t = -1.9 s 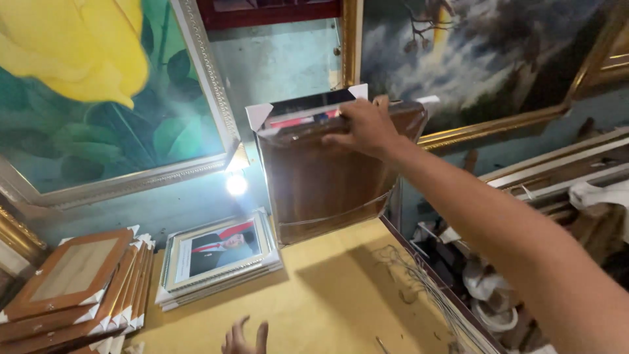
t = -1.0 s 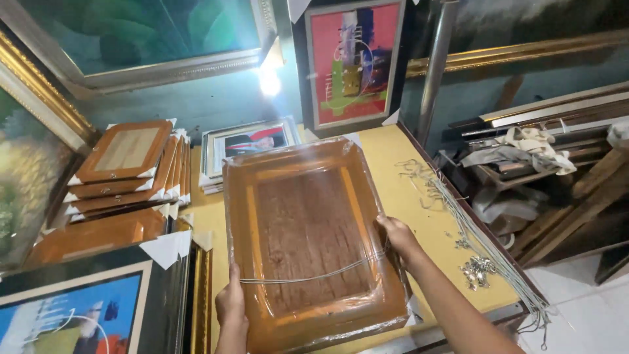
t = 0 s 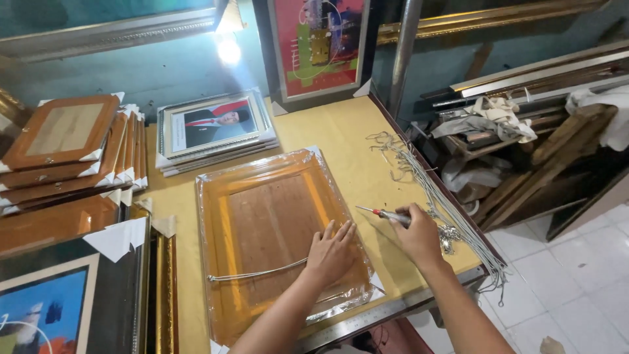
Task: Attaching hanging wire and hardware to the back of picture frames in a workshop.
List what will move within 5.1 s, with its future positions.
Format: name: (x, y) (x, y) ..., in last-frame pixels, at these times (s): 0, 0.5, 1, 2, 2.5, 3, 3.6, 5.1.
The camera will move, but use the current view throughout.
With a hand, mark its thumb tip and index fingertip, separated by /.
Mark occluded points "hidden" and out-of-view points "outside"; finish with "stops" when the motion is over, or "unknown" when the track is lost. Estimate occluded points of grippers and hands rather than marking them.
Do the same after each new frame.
screwdriver with red collar: (389, 215) (377, 209) (373, 210) (367, 209) (363, 207) (363, 206) (361, 207) (357, 206)
left hand: (351, 254)/(353, 227) (350, 251)/(350, 234) (350, 251)/(349, 234) (351, 251)/(349, 234) (350, 251)/(346, 241) (345, 240)/(336, 239) stops
right hand: (389, 222)/(397, 214) (375, 202)/(386, 198) (367, 201)/(386, 201) (361, 189)/(388, 204) (373, 204)/(363, 204) (370, 199)/(367, 196) (367, 201)/(366, 197) (374, 196)/(340, 194)

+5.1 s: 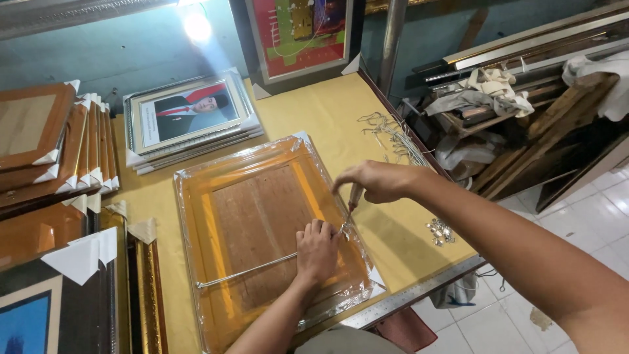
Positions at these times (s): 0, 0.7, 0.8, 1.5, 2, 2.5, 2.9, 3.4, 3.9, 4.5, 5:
screwdriver with red collar: (353, 203) (355, 203) (358, 202) (360, 201) (387, 270) (387, 270) (387, 270) (387, 270) (378, 236) (212, 256) (176, 271)
white hanging cord: (269, 264) (269, 264) (269, 264) (269, 264) (269, 264) (269, 264) (269, 264) (270, 263) (287, 260) (255, 279) (255, 279)
left hand: (342, 237)/(332, 236) (342, 237)/(333, 236) (342, 237)/(333, 237) (343, 238)/(333, 237) (343, 236)/(333, 236) (343, 236)/(333, 235) (344, 234)/(334, 235) (341, 233)/(335, 234) (286, 245)/(282, 239) (199, 305)/(188, 287) (200, 305)/(195, 289)
right hand: (372, 192)/(333, 191) (355, 207)/(342, 166) (360, 183)/(366, 175) (360, 198)/(353, 185) (354, 251)/(361, 238) (344, 216)/(353, 215) (348, 221)/(350, 222) (420, 193)/(416, 191) (377, 250)/(383, 246) (214, 257)/(216, 243) (168, 272)/(171, 259)

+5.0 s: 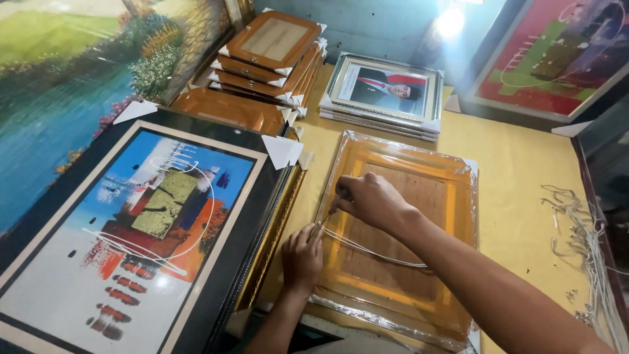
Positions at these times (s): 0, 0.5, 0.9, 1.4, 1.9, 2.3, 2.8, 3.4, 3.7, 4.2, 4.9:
screwdriver with red collar: (334, 206) (328, 210) (319, 209) (321, 210) (318, 215) (319, 211) (317, 209) (319, 208) (322, 207) (332, 209) (383, 221)
white hanging cord: (374, 255) (374, 255) (374, 255) (374, 255) (374, 255) (374, 255) (374, 255) (374, 255) (374, 255) (374, 255) (351, 249)
left hand: (320, 241)/(324, 228) (319, 241)/(323, 226) (319, 245)/(320, 228) (324, 229)/(316, 218) (325, 230)/(316, 220) (324, 231)/(315, 219) (321, 229)/(314, 219) (320, 231)/(310, 219) (320, 231)/(310, 219) (319, 230)/(313, 219) (316, 229)/(310, 226)
right hand: (335, 203)/(339, 196) (327, 206)/(347, 202) (326, 209)/(323, 203) (316, 201)/(327, 197) (303, 212)/(296, 173) (325, 203)/(320, 215) (318, 209)/(315, 203) (321, 206)/(314, 205) (318, 207)/(311, 184) (330, 211)/(331, 203) (321, 215)/(324, 218)

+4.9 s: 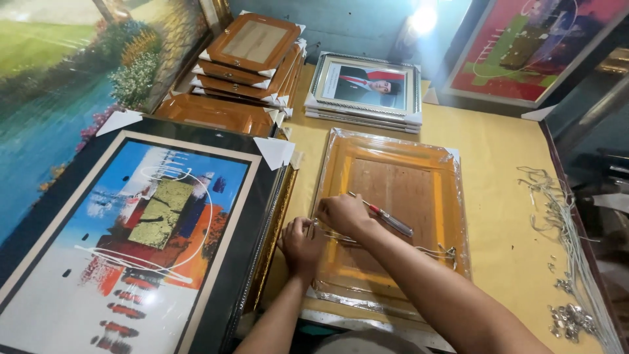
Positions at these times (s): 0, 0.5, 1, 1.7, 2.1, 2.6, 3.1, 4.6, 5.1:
white hanging cord: (354, 242) (345, 238) (386, 244) (500, 265) (530, 287) (512, 276) (458, 283) (424, 267) (422, 266)
small metal ring hanger: (450, 253) (450, 253) (450, 253) (450, 253) (450, 253) hidden hidden (419, 234) (421, 233)
left hand: (317, 226)/(311, 224) (316, 227)/(311, 224) (372, 214)/(371, 211) (509, 264)/(501, 257) (553, 281)/(541, 280) (509, 240)/(503, 233) (419, 243)/(417, 234) (426, 232)/(427, 230) (428, 231)/(431, 232)
right hand: (320, 212)/(324, 215) (310, 220)/(311, 214) (376, 210)/(378, 200) (503, 264)/(511, 259) (558, 284)/(559, 286) (583, 275)/(582, 276) (471, 256)/(468, 249) (429, 235)/(432, 227) (439, 234)/(458, 239)

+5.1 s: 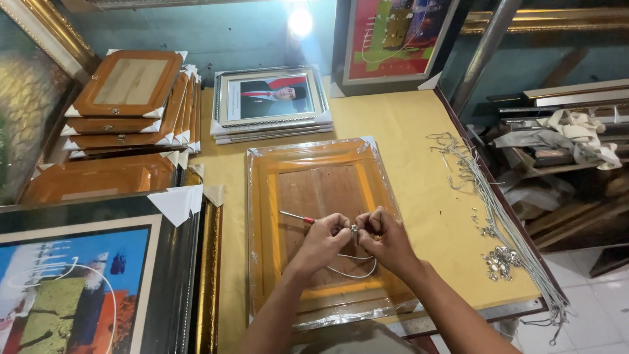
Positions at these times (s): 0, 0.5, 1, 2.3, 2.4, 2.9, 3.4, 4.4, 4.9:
white hanging cord: (352, 270) (348, 264) (359, 219) (328, 247) (324, 245) (321, 234) (317, 202) (315, 225) (329, 234)
small metal ring hanger: (354, 229) (352, 214) hidden hidden hidden hidden hidden hidden hidden
left hand: (350, 232)/(353, 233) (337, 211)/(339, 207) (348, 218)/(350, 227) (302, 233)/(301, 229) (309, 244)/(306, 238) (309, 231)/(308, 228) (303, 186)/(318, 182) (261, 197)/(267, 197) (324, 221)/(327, 222)
right hand: (362, 231)/(379, 230) (366, 221)/(357, 210) (380, 211)/(388, 209) (361, 224)/(356, 217) (339, 231)/(335, 225) (323, 233)/(322, 227) (342, 211)/(345, 200) (403, 193)/(405, 190) (329, 225)/(326, 213)

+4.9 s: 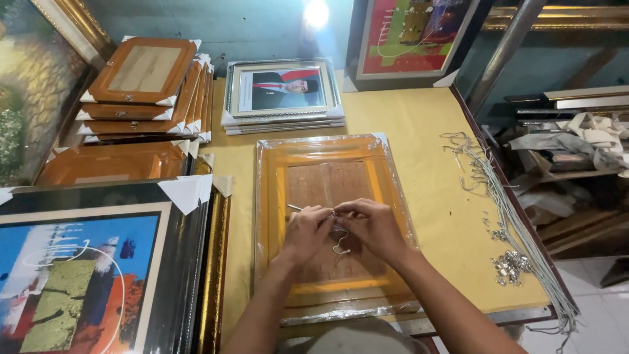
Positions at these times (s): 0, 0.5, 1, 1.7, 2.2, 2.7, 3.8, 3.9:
white hanging cord: (337, 231) (337, 226) (341, 228) (340, 187) (343, 187) (326, 189) stops
left hand: (332, 218)/(335, 220) (334, 214)/(328, 210) (338, 212)/(335, 209) (258, 190)/(254, 192) (336, 199)/(340, 186) (350, 208)/(352, 203) (354, 220)/(353, 216) (353, 219)/(354, 215)
right hand: (338, 222)/(335, 210) (347, 207)/(348, 212) (348, 207)/(354, 213) (428, 187)/(435, 190) (368, 194)/(370, 200) (357, 205)/(350, 207) (360, 210)/(358, 218) (360, 212)/(359, 219)

